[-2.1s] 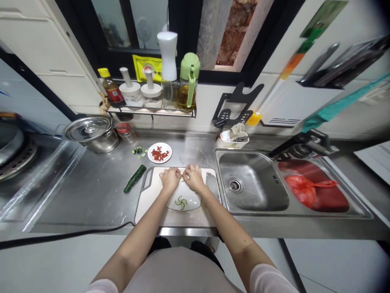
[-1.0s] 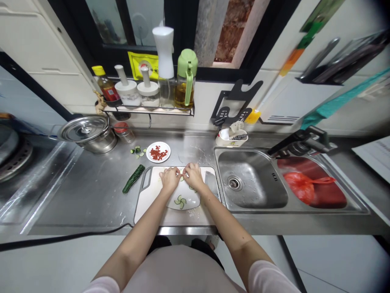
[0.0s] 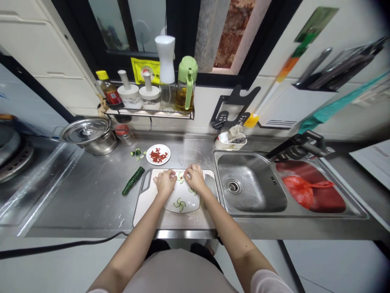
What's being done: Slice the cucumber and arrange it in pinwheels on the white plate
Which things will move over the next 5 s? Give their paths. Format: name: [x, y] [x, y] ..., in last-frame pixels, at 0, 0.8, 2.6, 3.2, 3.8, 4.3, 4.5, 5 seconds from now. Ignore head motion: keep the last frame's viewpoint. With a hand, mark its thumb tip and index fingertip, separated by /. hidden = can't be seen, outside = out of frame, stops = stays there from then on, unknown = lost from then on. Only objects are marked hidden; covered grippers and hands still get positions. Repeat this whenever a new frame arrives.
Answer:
small red chili slice: hidden hidden [171, 164] [183, 178] [190, 184] [193, 189] stops
left hand: [175, 176]/[175, 175] [172, 189]/[172, 187] [167, 177]/[168, 176] [180, 180]/[180, 182] [187, 183]/[188, 184] [189, 186]/[188, 186] stops
right hand: [185, 174]/[185, 175] [170, 161]/[169, 163] [172, 164]/[172, 166] [186, 178]/[183, 179] [191, 183]/[191, 185] [196, 189]/[196, 190] stops

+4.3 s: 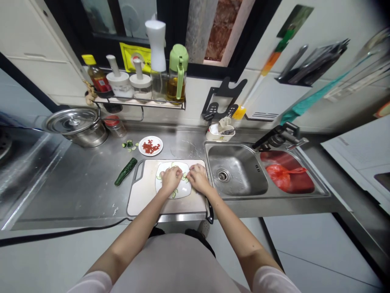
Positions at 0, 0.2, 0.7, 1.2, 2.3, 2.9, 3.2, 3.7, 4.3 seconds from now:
left hand: [181, 173]/[181, 173] [183, 174]/[182, 174] [184, 174]/[184, 174] [185, 175]/[184, 175] [179, 172]/[179, 172] [162, 180]/[162, 180] [161, 182]/[162, 182] [162, 181]/[163, 181] [157, 180]/[157, 178]
right hand: [188, 176]/[188, 177] [188, 175]/[188, 177] [187, 176]/[187, 177] [188, 175]/[187, 175] [190, 171]/[189, 172] [199, 172]/[198, 173] [190, 163]/[189, 164] [162, 149]/[161, 150] [151, 150]/[152, 149]

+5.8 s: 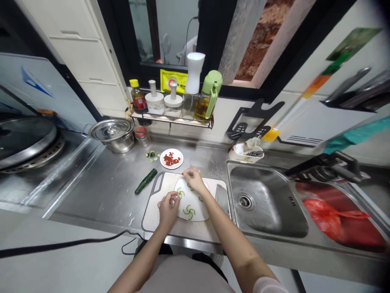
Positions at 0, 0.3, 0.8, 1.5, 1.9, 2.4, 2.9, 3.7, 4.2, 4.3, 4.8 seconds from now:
small red chili slice: [183, 174] [188, 186] [190, 206] [189, 211] stops
left hand: [178, 197]/[178, 195] [177, 197]/[177, 195] [180, 202]/[180, 199] [185, 208]/[185, 206] [187, 210]/[186, 207] [186, 210]/[187, 208] [187, 209]/[187, 207] [186, 208]/[186, 207] [187, 210]/[187, 208] [187, 209]/[187, 208] [185, 204]/[186, 202]
right hand: [184, 172]/[183, 174] [190, 185]/[189, 187] [192, 204]/[191, 206] [190, 210]/[190, 212] [190, 210]/[189, 213] [190, 209]/[190, 211] [191, 210]/[190, 211] [193, 210]/[192, 211] [191, 210]/[191, 212] [192, 210]/[191, 212] [200, 196]/[199, 198]

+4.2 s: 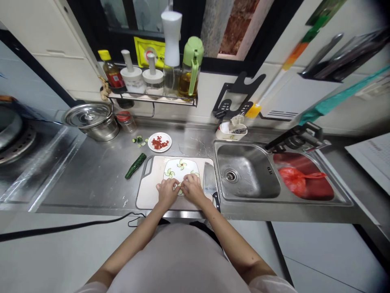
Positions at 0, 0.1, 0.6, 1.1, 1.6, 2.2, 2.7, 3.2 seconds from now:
small red chili slice: hidden hidden hidden hidden hidden hidden [169, 144] [178, 160]
left hand: [178, 186]/[178, 184] [178, 185]/[179, 184] [176, 181]/[176, 180] [170, 180]/[172, 178] [167, 178]/[168, 176] [162, 179]/[164, 176] [168, 179]/[169, 176] [165, 176]/[166, 173]
right hand: [182, 186]/[182, 187] [182, 186]/[182, 187] [189, 172]/[189, 174] [175, 148]/[175, 150] [164, 144]/[163, 146] [165, 142]/[164, 144] [170, 143]/[169, 145] [180, 158]/[179, 160]

